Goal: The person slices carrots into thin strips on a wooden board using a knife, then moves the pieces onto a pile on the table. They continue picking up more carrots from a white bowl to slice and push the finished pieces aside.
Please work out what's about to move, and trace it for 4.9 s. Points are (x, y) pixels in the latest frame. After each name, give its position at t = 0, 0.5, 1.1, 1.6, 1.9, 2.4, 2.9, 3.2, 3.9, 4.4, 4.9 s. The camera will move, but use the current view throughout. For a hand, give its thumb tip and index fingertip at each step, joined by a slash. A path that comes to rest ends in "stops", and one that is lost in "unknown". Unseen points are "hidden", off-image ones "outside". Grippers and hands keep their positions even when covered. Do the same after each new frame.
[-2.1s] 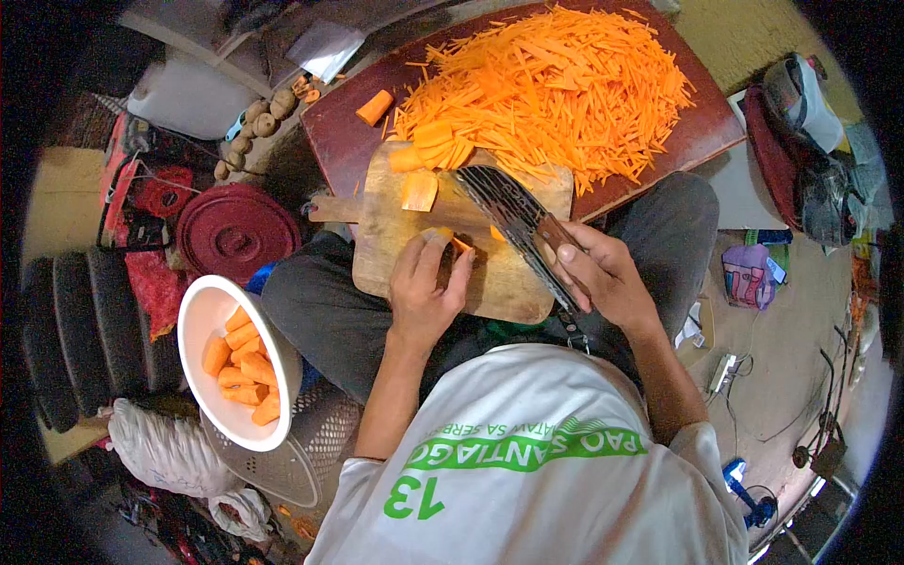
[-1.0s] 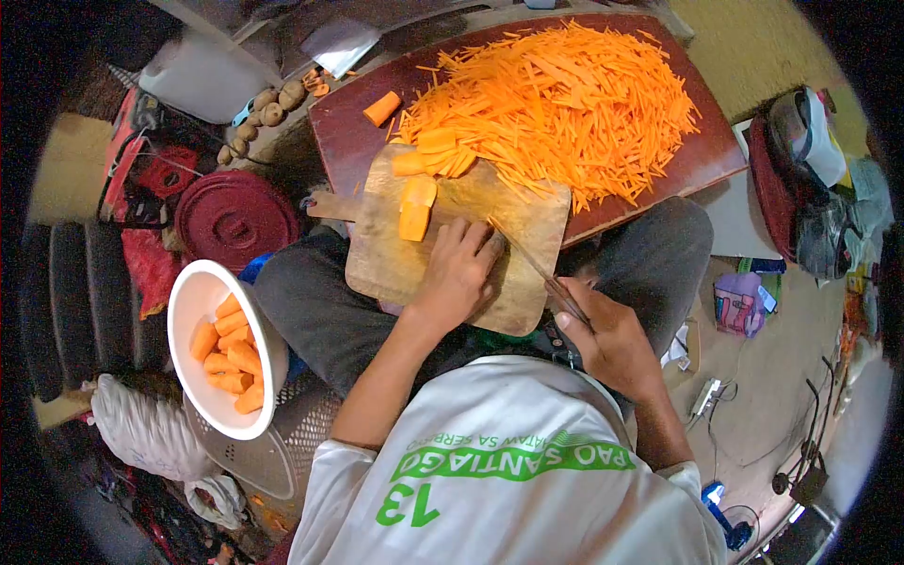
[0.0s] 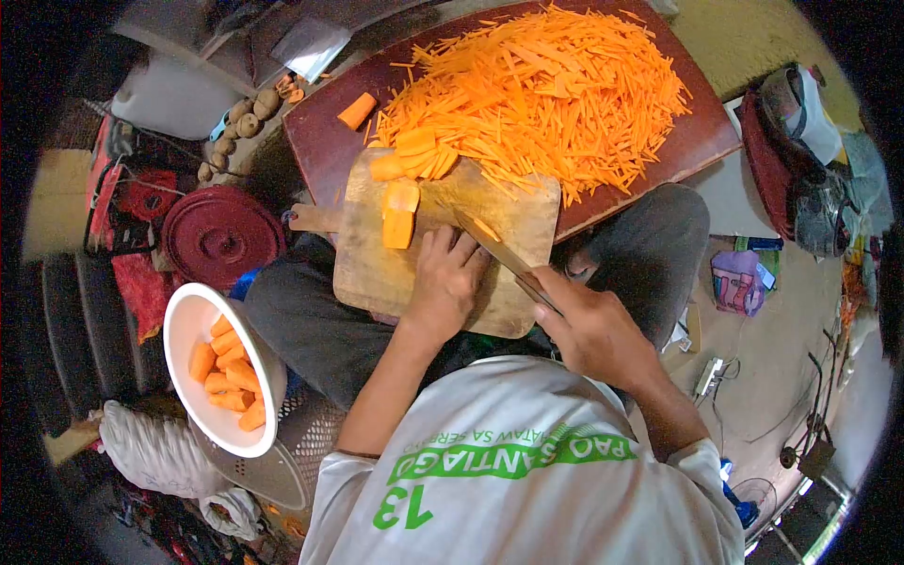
knife with patterned blade and wooden handle: (508, 258) (503, 258) (500, 267) (495, 263) (501, 269) (490, 257) (508, 276) (501, 272) (504, 263) (523, 289) (515, 308)
left hand: (474, 267)/(486, 241) (473, 271)/(484, 244) (470, 275)/(480, 250) (466, 278)/(475, 252) (464, 279)/(472, 254) (466, 280)/(471, 254) (466, 278)/(470, 255) (464, 278)/(471, 252) (465, 276)/(469, 256) (491, 276)/(483, 220) (440, 214)/(429, 187)
right hand: (536, 310)/(535, 273) (531, 310)/(529, 277) (529, 317)/(526, 282) (522, 307)/(519, 276) (523, 313)/(521, 281) (517, 299)/(515, 272) (526, 311)/(522, 286) (525, 309)/(520, 291) (526, 303)/(521, 276) (537, 337)/(542, 316) (542, 349)/(541, 317)

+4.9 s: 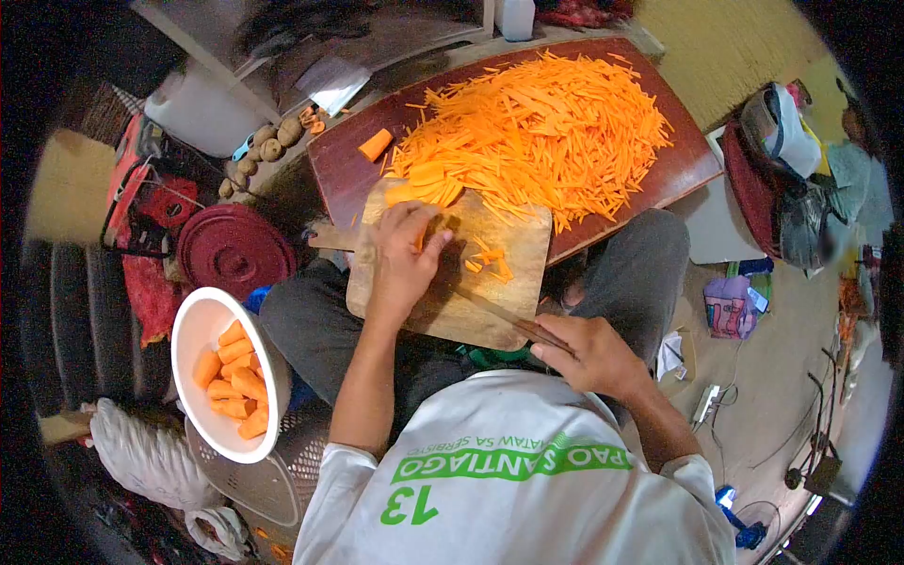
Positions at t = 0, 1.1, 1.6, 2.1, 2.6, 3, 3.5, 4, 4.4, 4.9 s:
knife with patterned blade and wooden handle: (511, 319) (513, 266) (533, 223) (511, 270) (481, 268) stops
long flat carrot slices: (420, 237) hidden (399, 246) (399, 246) (399, 246) (399, 246) (410, 252) hidden hidden hidden
left hand: (447, 235)/(438, 211) (440, 232)/(435, 223) (472, 213)/(466, 192) (467, 210)/(458, 183) (394, 213)/(389, 191) (396, 223)/(388, 215) (415, 235)/(410, 219) (427, 240)/(421, 223) (415, 238)/(412, 226) (411, 236)/(407, 222)
right hand: (535, 352)/(534, 325) (529, 300)/(528, 274) (548, 273)/(553, 238) (527, 315)/(522, 282) (495, 316)/(483, 280) outside outside outside outside (513, 322)/(497, 282)

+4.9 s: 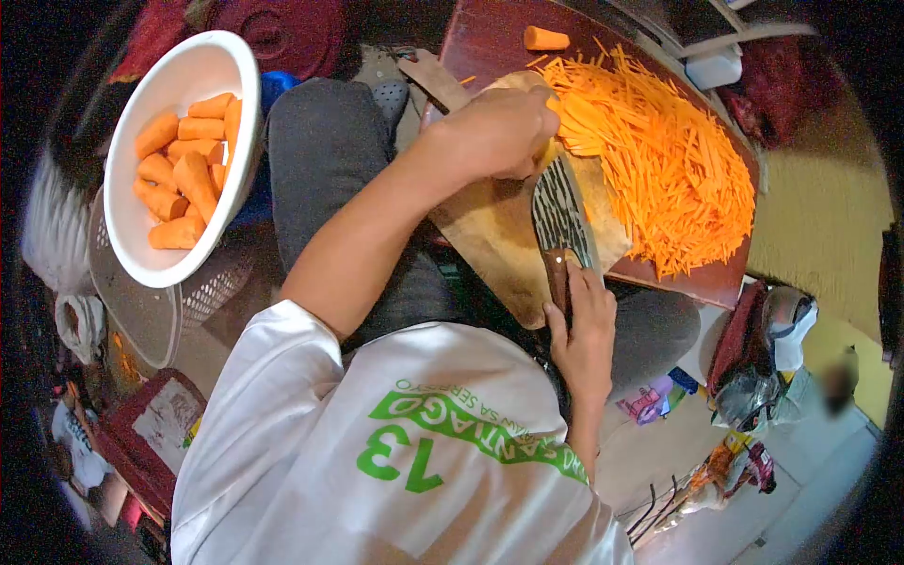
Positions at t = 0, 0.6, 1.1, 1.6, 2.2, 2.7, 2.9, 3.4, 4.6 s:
knife with patterned blade and wooden handle: (562, 237) (645, 233) (598, 271) (586, 280) (585, 269) (587, 267) (582, 240) (583, 270) (579, 267)
long flat carrot slices: hidden (560, 189) (574, 225) (511, 198) (515, 197) (515, 197) (514, 196) (509, 196) (502, 196)
left hand: (527, 152)/(533, 135) (543, 187)/(541, 173) (538, 221)/(556, 201) (550, 249)/(559, 230) (544, 248)/(561, 232) (545, 244)/(564, 232) (543, 246)/(558, 232) (543, 253)/(550, 238) (531, 253)/(548, 238)
right hand: (554, 307)/(572, 264) (640, 278)/(653, 254) (597, 324)/(616, 290) (582, 330)/(603, 294) (579, 319)/(600, 280) (578, 320)/(600, 282) (579, 296)/(599, 259) (577, 320)/(602, 283) (576, 313)/(596, 275)

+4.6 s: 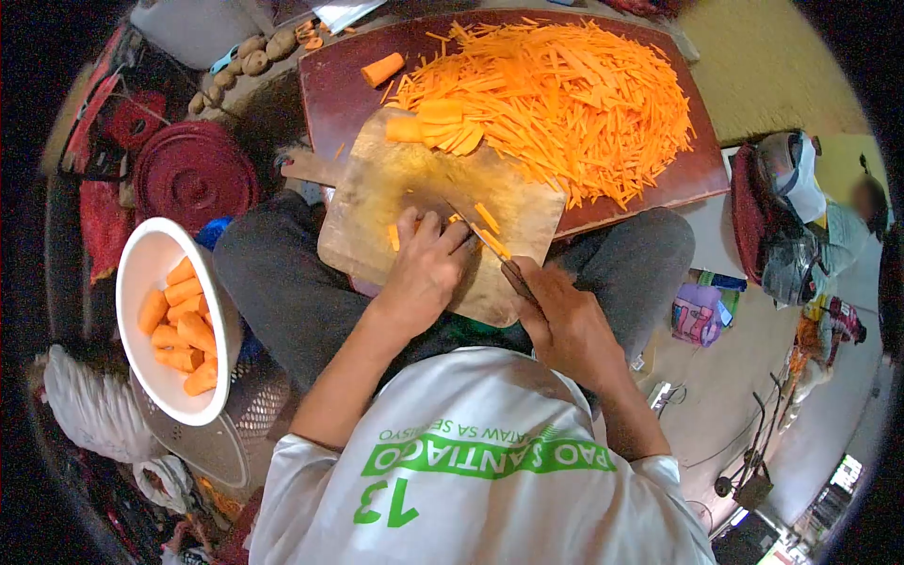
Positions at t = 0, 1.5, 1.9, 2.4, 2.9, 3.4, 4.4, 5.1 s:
knife with patterned blade and wooden handle: (499, 254) (475, 233) (477, 240) (481, 247) (476, 239) (488, 232) (494, 216) (542, 188)
long flat carrot slices: (395, 236) (393, 234) (392, 236) hidden hidden hidden hidden (422, 237)
left hand: (457, 263)/(468, 241) (462, 259)/(468, 245) (459, 259)/(465, 243) (457, 267)/(460, 245) (456, 268)/(462, 242) (452, 264)/(460, 242) (444, 252)/(453, 230) (433, 254)/(431, 214)
right hand: (519, 297)/(515, 253) (502, 280)/(496, 239) (503, 286)/(497, 244) (502, 292)/(493, 243) (499, 288)/(490, 243) (507, 264)/(499, 230) (511, 256)/(509, 220) (558, 217)/(558, 190)

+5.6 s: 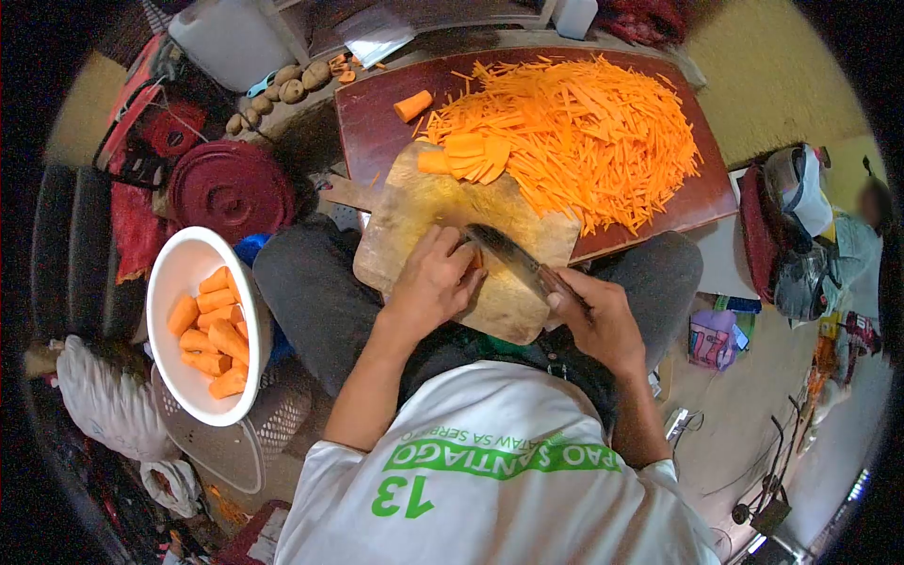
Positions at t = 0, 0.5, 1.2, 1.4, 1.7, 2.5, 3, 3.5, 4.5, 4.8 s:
knife with patterned blade and wooden handle: (531, 270) (543, 263) (538, 290) (536, 287) (522, 260) (506, 254) (515, 276) (509, 268) (505, 273) (494, 258)
long flat carrot slices: (475, 260) (472, 259) (487, 242) hidden hidden hidden hidden hidden hidden hidden
left hand: (476, 270)/(471, 254) (466, 275)/(464, 255) (484, 287)/(491, 255) (479, 296)/(491, 257) (488, 285)/(497, 256) (483, 277)/(493, 258) (484, 281)/(492, 260) (484, 280)/(491, 258) (481, 281)/(483, 260) (481, 279)/(482, 260)
right hand: (553, 299)/(546, 274) (561, 298)/(561, 267) (554, 342)/(558, 294) (557, 345)/(557, 301) (536, 308)/(539, 260) (529, 307)/(530, 264) (533, 320)/(532, 276) (525, 310)/(524, 269) (528, 314)/(523, 272) (518, 301)/(510, 263)

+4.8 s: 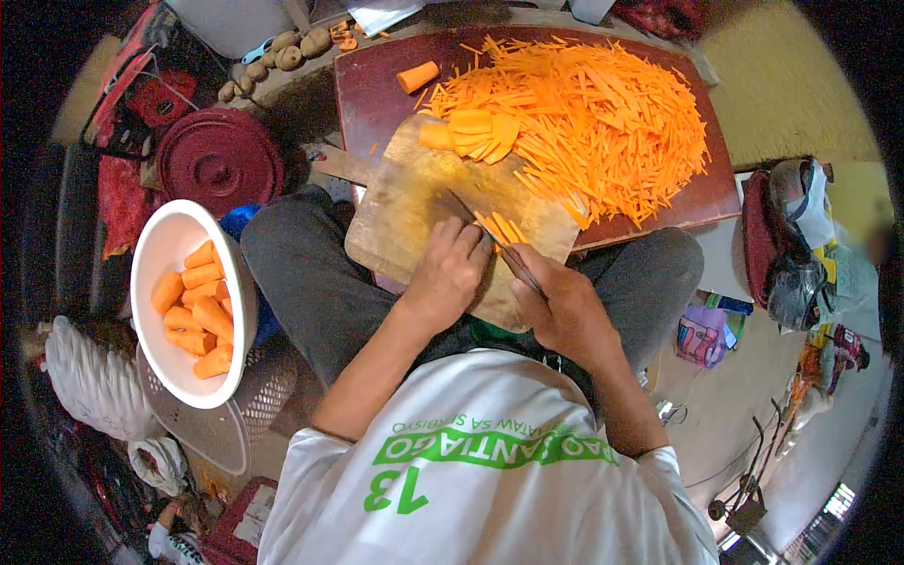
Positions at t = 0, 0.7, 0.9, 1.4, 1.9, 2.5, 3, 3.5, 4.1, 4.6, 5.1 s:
knife with patterned blade and wooden handle: (497, 243) (494, 242) (498, 252) (494, 250) (511, 238) (557, 218) (595, 176) (576, 207) (584, 212) (586, 242) (597, 183)
bunch of thin carrot strips: (503, 229) (503, 229) (503, 229) (503, 229) (492, 232) (558, 198) hidden hidden hidden hidden hidden
left hand: (481, 263)/(483, 243) (480, 264)/(480, 251) (480, 266)/(480, 253) (479, 267)/(480, 257) (472, 266)/(478, 247) (474, 237)/(476, 223) (490, 233)/(485, 226) (557, 183)/(561, 130) (525, 129)/(513, 100) (496, 163)/(493, 138) (480, 166)/(473, 131)
right hand: (519, 290)/(514, 249) (515, 284)/(510, 247) (518, 296)/(513, 260) (514, 288)/(512, 255) (528, 276)/(528, 241) (577, 255)/(574, 223) (615, 225)/(619, 185) (575, 250)/(583, 213) (600, 255)/(607, 217) (615, 276)/(617, 247) (626, 207)/(628, 188)

